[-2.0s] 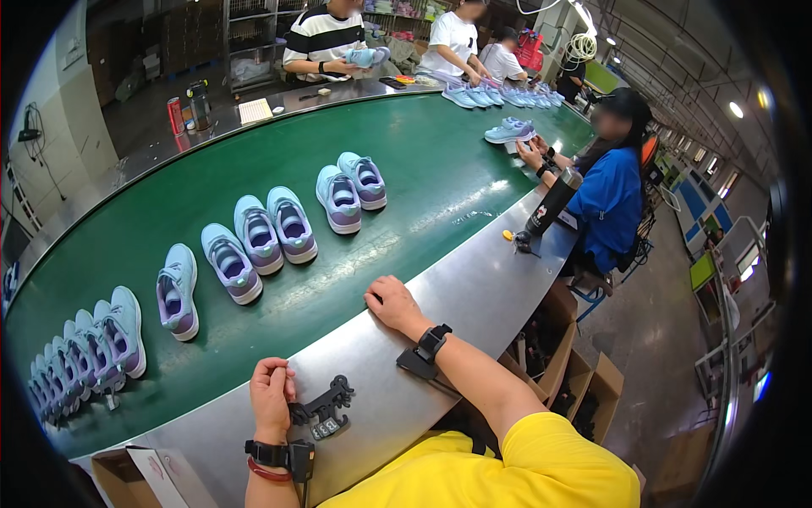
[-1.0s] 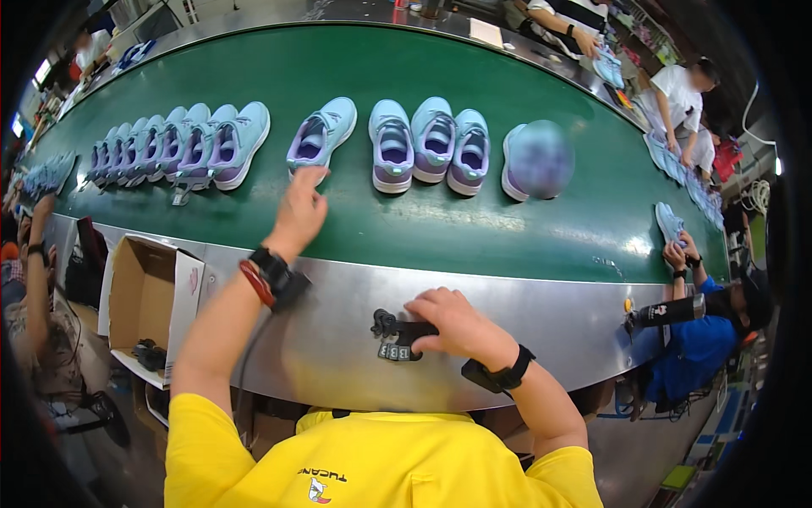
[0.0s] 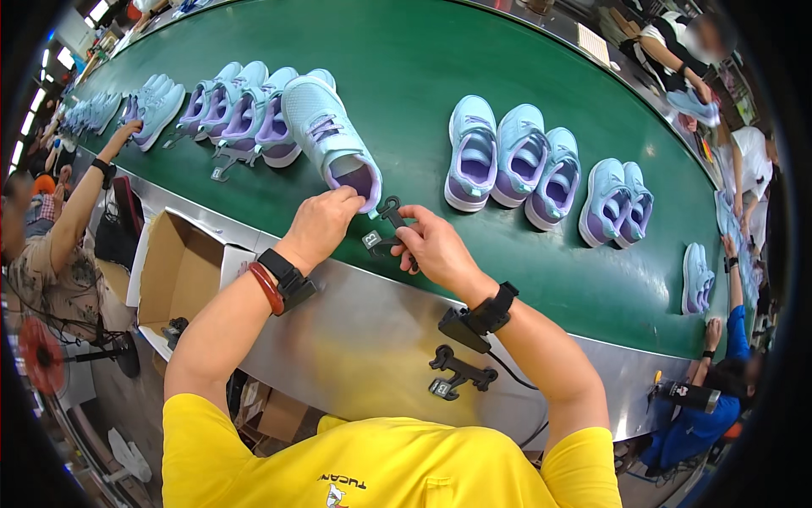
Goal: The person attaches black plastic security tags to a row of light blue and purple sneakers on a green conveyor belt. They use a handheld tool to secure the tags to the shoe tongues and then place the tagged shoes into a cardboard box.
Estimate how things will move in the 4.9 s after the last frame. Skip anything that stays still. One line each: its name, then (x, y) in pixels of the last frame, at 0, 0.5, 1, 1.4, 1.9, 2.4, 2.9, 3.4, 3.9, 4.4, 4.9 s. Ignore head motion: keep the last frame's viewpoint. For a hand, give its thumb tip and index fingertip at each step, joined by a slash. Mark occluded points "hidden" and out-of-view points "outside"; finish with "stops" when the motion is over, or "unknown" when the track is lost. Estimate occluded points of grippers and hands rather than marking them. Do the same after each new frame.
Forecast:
light blue and purple sneaker: (331, 142) (369, 138) (371, 138) (368, 138) (374, 144) stops
light blue and purple sneaker: (471, 152) (471, 152) (470, 146) (458, 140) (429, 152) stops
light blue and purple sneaker: (519, 155) (519, 155) (519, 155) (519, 155) (519, 155) (513, 152) (496, 163) (510, 172) (505, 184) stops
light blue and purple sneaker: (553, 178) (553, 178) (553, 178) (553, 178) (553, 178) (553, 178) (553, 178) (553, 178) (552, 178) (563, 184) (575, 192)
black plastic hanger tag: (390, 231) (378, 232) (408, 191) (407, 186) (404, 206) stops
black plastic hanger tag: hidden hidden hidden hidden hidden (487, 376) (532, 273) (510, 275) (528, 229) stops
left hand: (354, 208)/(360, 202) (362, 208)/(376, 194) (369, 194)/(396, 179) (367, 195)/(391, 184) (357, 181)/(398, 161) (495, 175)/(502, 172) (492, 239)/(496, 236) (491, 233)/(515, 220) (492, 234)/(508, 221) (500, 233)/(505, 227) (495, 235)/(499, 232)
right hand: (401, 231)/(398, 217) (393, 216)/(383, 217) (455, 197)/(473, 187) (435, 195)/(448, 184) (468, 230)/(468, 208) (499, 390)/(499, 367) (533, 277)/(529, 278) (514, 266)/(509, 272) (542, 229)/(550, 212) (541, 238)/(555, 228) (551, 241)/(567, 232)

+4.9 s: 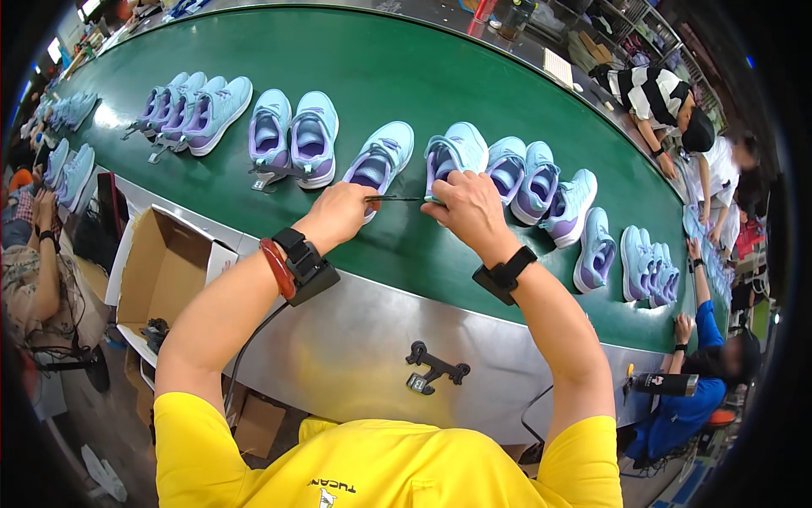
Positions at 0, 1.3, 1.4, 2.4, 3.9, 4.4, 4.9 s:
light blue and purple sneaker: (455, 163) (421, 165) (421, 169) (429, 177) stops
light blue and purple sneaker: (504, 171) (504, 171) (504, 171) (479, 182) stops
black plastic hanger tag: (398, 198) (396, 213) (394, 219) (400, 228) stops
black plastic hanger tag: hidden hidden hidden (508, 301) (513, 231) (515, 229) (510, 235)
left hand: (368, 205)/(375, 204) (355, 215)/(390, 202) (354, 218)/(390, 205) (469, 245)/(474, 241) (480, 232)/(481, 228) (480, 233)/(481, 228) (478, 239)/(492, 229)
right hand: (428, 210)/(445, 200) (433, 203)/(431, 182) (434, 210)/(430, 186) (496, 316)/(496, 320) (523, 232)/(536, 223) (520, 230)/(534, 221) (515, 230)/(520, 217)

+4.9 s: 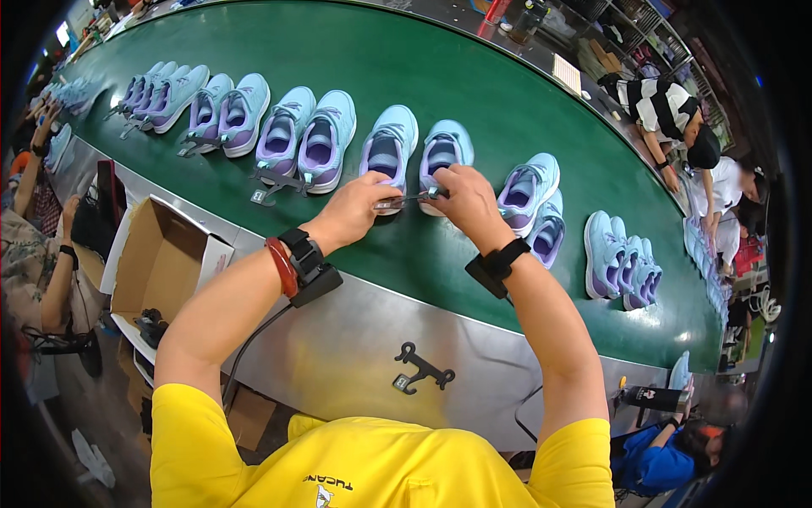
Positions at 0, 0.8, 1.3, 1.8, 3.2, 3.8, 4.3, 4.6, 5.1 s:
light blue and purple sneaker: (445, 160) (418, 170) stops
light blue and purple sneaker: (528, 192) (522, 192) (479, 202) (474, 202) (467, 199) stops
light blue and purple sneaker: (547, 230) (547, 230) (547, 230) (547, 230) (551, 220) (514, 211) (509, 217) stops
black plastic hanger tag: (407, 199) (391, 214) (391, 214) (391, 214) (391, 214) (391, 214) hidden hidden hidden
black plastic hanger tag: (422, 366) (414, 374) (496, 298) (506, 289) (514, 263) (498, 273) stops
bunch of black plastic hanger tags: (151, 326) (151, 326) (151, 326) (151, 326) (151, 326) (151, 326) (151, 326) (217, 348) (227, 313)
left hand: (382, 207)/(401, 197) (475, 207)/(491, 194) (471, 258)/(481, 250) (475, 266)/(479, 261) (478, 256)/(483, 251) (450, 274)/(487, 249) (217, 362)/(204, 330) (220, 379)/(212, 350) (209, 364)/(224, 336)
right hand: (434, 202)/(440, 187) (429, 388)/(435, 370) (497, 311)/(495, 301) (503, 303)/(498, 290) (526, 273)/(538, 265) (526, 269)/(526, 238) (521, 323)/(521, 313) (526, 323)/(525, 317) (528, 330)/(532, 317)

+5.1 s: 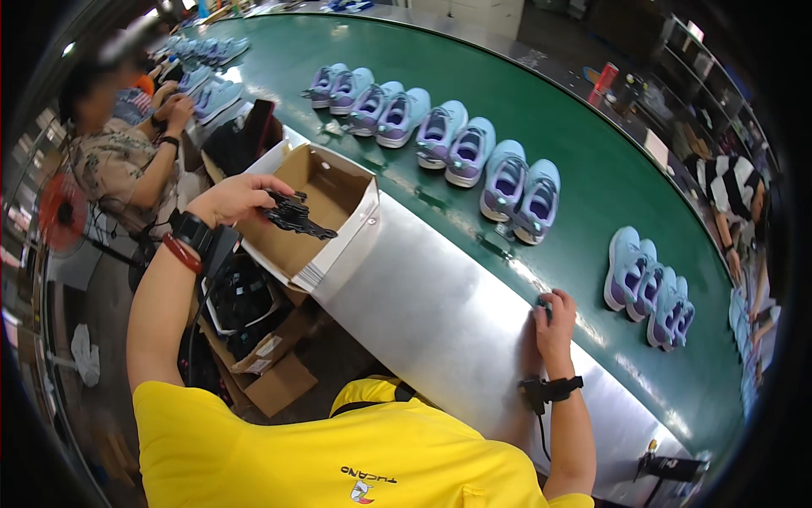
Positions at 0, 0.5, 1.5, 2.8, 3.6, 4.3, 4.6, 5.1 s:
bunch of black plastic hanger tags: (296, 216) (513, 323) (551, 323) (574, 407) (588, 420) (594, 417) (545, 392) (569, 415)
left hand: (272, 208)/(292, 198) (493, 304)/(483, 299) (539, 334)/(542, 330) (547, 425)/(561, 400) (569, 428)/(576, 406) (585, 435)/(616, 413) (571, 322)/(593, 309) (607, 292)/(615, 287)
right hand: (538, 309)/(544, 297) (484, 340)/(508, 299) (526, 363)/(551, 335) (596, 410)/(601, 401) (565, 468)/(567, 462) (602, 422)/(606, 404) (565, 401)/(572, 392) (583, 392)/(586, 384)

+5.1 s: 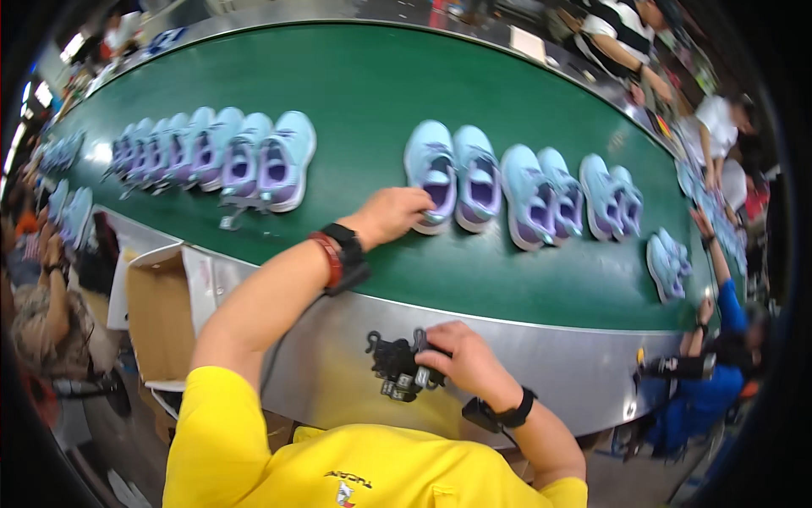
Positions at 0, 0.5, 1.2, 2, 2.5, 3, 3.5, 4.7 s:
light blue and purple sneaker: (430, 175) (419, 170) (424, 175) (413, 179) (412, 173) (416, 180) stops
light blue and purple sneaker: (476, 178) (476, 178) (476, 178) (483, 166) (459, 179) stops
black plastic hanger tag: (425, 348) (441, 267) (432, 263) (450, 222) (436, 229) stops
black plastic hanger tag: hidden hidden hidden hidden hidden hidden (523, 296) (529, 273)
left hand: (422, 218)/(431, 208) (417, 240)/(423, 235) (416, 245)/(447, 229) (419, 229)/(425, 225) (404, 225)/(426, 216) (494, 230)/(512, 213) (503, 245)/(509, 243) (515, 257)/(531, 245)
right hand: (423, 353)/(430, 340) (445, 262)/(445, 271) (440, 251)/(437, 263) (476, 228)/(483, 215) (462, 223)/(465, 206) (480, 375)/(483, 351) (525, 310)/(520, 306) (537, 270)/(525, 274)

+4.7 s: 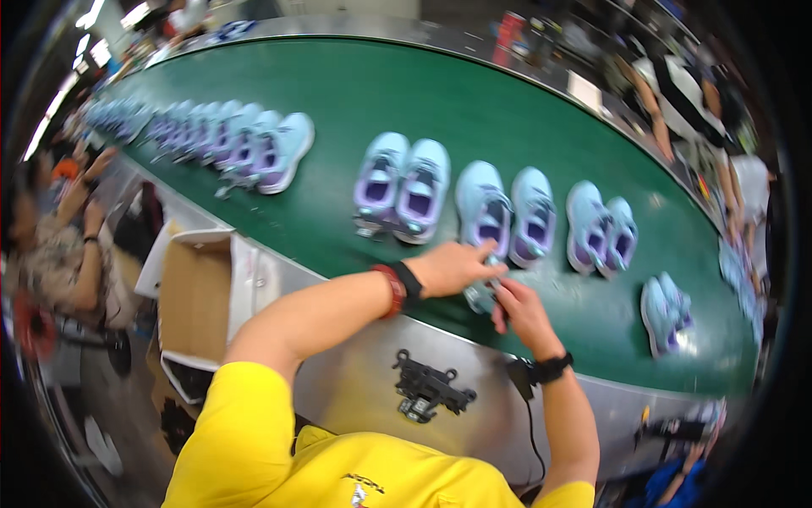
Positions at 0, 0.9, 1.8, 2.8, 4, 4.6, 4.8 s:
light blue and purple sneaker: (483, 211) (460, 203) stops
light blue and purple sneaker: (533, 216) (532, 220) (494, 225) stops
light blue and purple sneaker: (586, 226) (586, 226) (586, 226) (588, 229) (569, 258) (560, 253) (560, 253)
light blue and purple sneaker: (618, 235) (618, 235) (618, 235) (618, 235) (618, 235) (606, 251) (606, 259)
black plastic hanger tag: (487, 290) (488, 256) (473, 272) stops
black plastic hanger tag: hidden hidden hidden (532, 341) (544, 326) (561, 291) (565, 291)
left hand: (475, 272)/(493, 261) (461, 255)/(470, 250) (432, 256)/(461, 247) (550, 264)/(556, 263) (532, 308)/(548, 300) (538, 295)/(546, 288) (540, 294)/(547, 288)
right hand: (497, 288)/(486, 291) (509, 267)/(524, 258) (509, 279)/(508, 249) (534, 357)/(531, 351) (570, 304)/(570, 290) (586, 283)/(598, 280) (583, 296)/(596, 292)

